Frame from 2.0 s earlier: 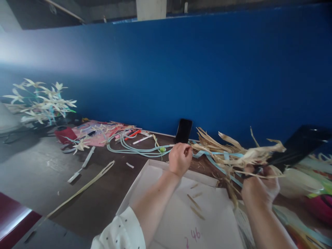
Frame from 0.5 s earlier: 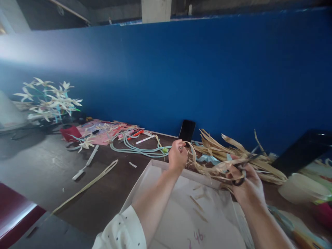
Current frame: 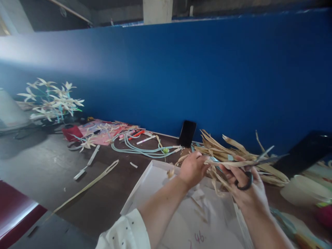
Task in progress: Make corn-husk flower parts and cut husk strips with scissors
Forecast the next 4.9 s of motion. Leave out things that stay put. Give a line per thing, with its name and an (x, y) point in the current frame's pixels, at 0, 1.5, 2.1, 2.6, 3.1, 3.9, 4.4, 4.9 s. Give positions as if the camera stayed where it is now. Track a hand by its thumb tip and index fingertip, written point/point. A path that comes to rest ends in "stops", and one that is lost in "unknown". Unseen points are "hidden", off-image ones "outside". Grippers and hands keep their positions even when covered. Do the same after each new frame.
black-handled scissors: (247, 173) (212, 178) (207, 177) (209, 175) (210, 172) (226, 169) (231, 174) (290, 178)
short wide corn-husk strip: (214, 163) (183, 139) (179, 140) (181, 147) (182, 147) stops
long ragged corn husk: (236, 165) (191, 164) (189, 163) (200, 155) (202, 154) (199, 157) (229, 164) (278, 156)
left hand: (210, 166)/(211, 158) (196, 151)/(195, 151) (196, 147)/(191, 151) (201, 150)/(198, 155) (202, 149)/(199, 156) (192, 148)/(189, 150) (198, 149)/(194, 152) (196, 152)/(192, 153)
right hand: (231, 164)/(236, 158) (207, 173)/(198, 170) (203, 174)/(195, 176) (203, 174)/(200, 177) (205, 171)/(204, 181) (211, 167)/(216, 159) (216, 164)/(222, 157) (264, 162)/(279, 156)

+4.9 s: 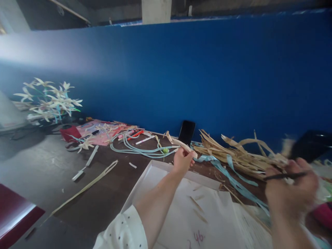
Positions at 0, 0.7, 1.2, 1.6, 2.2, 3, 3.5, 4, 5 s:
black-handled scissors: (286, 176) (230, 150) (215, 148) (209, 152) (209, 151) (214, 149) (224, 150) (231, 155) (211, 149)
short wide corn-husk strip: (182, 145) (184, 143) (182, 140) (187, 142) (199, 145) (201, 147) (206, 155) (212, 158) (195, 146)
long ragged corn husk: (275, 156) (258, 154) stops
left hand: (195, 152)/(191, 153) (195, 153)/(192, 156) (191, 151)/(190, 153) (193, 152)/(193, 156) (197, 153)/(193, 159) (200, 155)/(196, 160) (200, 158)/(199, 161) (207, 164)/(202, 166) (197, 153)/(194, 155)
right hand: (261, 161)/(276, 155) (216, 147)/(221, 138) (207, 140)/(211, 136) (200, 152)/(202, 144) (199, 151)/(201, 142) (203, 150)/(206, 142) (212, 146)/(214, 144) (223, 147)/(227, 149) (201, 147)/(202, 144)

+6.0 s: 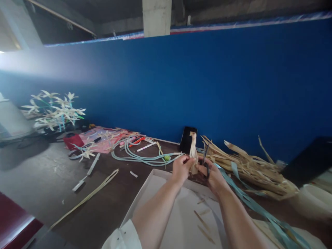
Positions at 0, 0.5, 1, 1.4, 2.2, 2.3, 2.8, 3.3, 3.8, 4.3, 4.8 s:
left hand: (195, 159)/(193, 163) (198, 161)/(196, 163) (196, 159)/(194, 163) (193, 160)/(192, 164) (197, 160)/(195, 164) (198, 161)/(197, 164) (191, 158)/(192, 165) (192, 157)/(188, 167) (194, 160)/(194, 164) (194, 160)/(193, 165) (193, 159)/(192, 166)

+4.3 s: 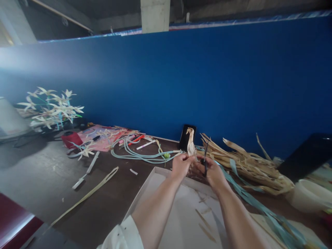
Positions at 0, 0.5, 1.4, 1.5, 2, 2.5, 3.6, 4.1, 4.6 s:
black-handled scissors: (205, 160) (206, 159) (217, 158) (217, 158) (227, 162) (221, 160) (200, 166) (194, 169) (196, 168)
short wide corn-husk strip: (191, 145) (189, 146) (198, 152) (199, 153) (191, 150) (190, 149) (177, 143) stops
left hand: (194, 157)/(193, 162) (192, 156)/(191, 163) (201, 164)/(196, 171) (202, 165)/(197, 171) (196, 159)/(192, 165) (194, 158)/(193, 163) (185, 150)/(184, 156) stops
right hand: (194, 163)/(196, 156) (196, 162)/(198, 155) (205, 157)/(208, 151) (205, 157)/(208, 151) (216, 156)/(221, 154) (209, 156)/(217, 151) (192, 165)/(191, 162) (186, 166)/(185, 167) (188, 166)/(185, 168)

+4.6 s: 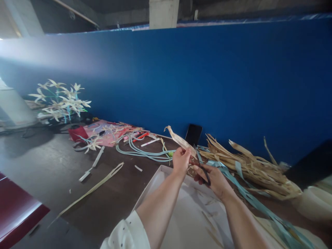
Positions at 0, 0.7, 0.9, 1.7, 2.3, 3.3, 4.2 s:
short wide corn-husk strip: (181, 141) (181, 141) (181, 141) (182, 140) (185, 140) (189, 139) (194, 142)
left hand: (191, 148)/(190, 153) (191, 148)/(190, 153) (191, 148)/(189, 153) (190, 148)/(189, 153) (192, 149)/(191, 153) (193, 150)/(192, 153) (198, 153)/(195, 157)
right hand: (195, 166)/(191, 167) (194, 167)/(196, 175) (194, 167)/(196, 175) (193, 169)/(196, 176) (194, 169)/(191, 167) (195, 171)/(194, 171) (196, 168)/(194, 167)

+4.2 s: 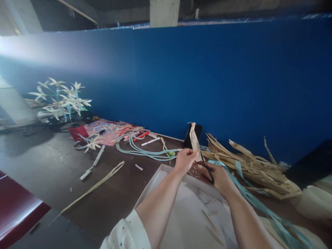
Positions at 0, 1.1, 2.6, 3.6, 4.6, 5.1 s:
short wide corn-husk strip: (195, 142) (195, 141) (203, 144) (207, 144) (208, 144) (205, 139)
right hand: (197, 167)/(195, 167) (197, 168)/(195, 168) (200, 168)/(198, 166) (202, 166)/(199, 164) (203, 164)/(202, 168) (198, 167)/(194, 163)

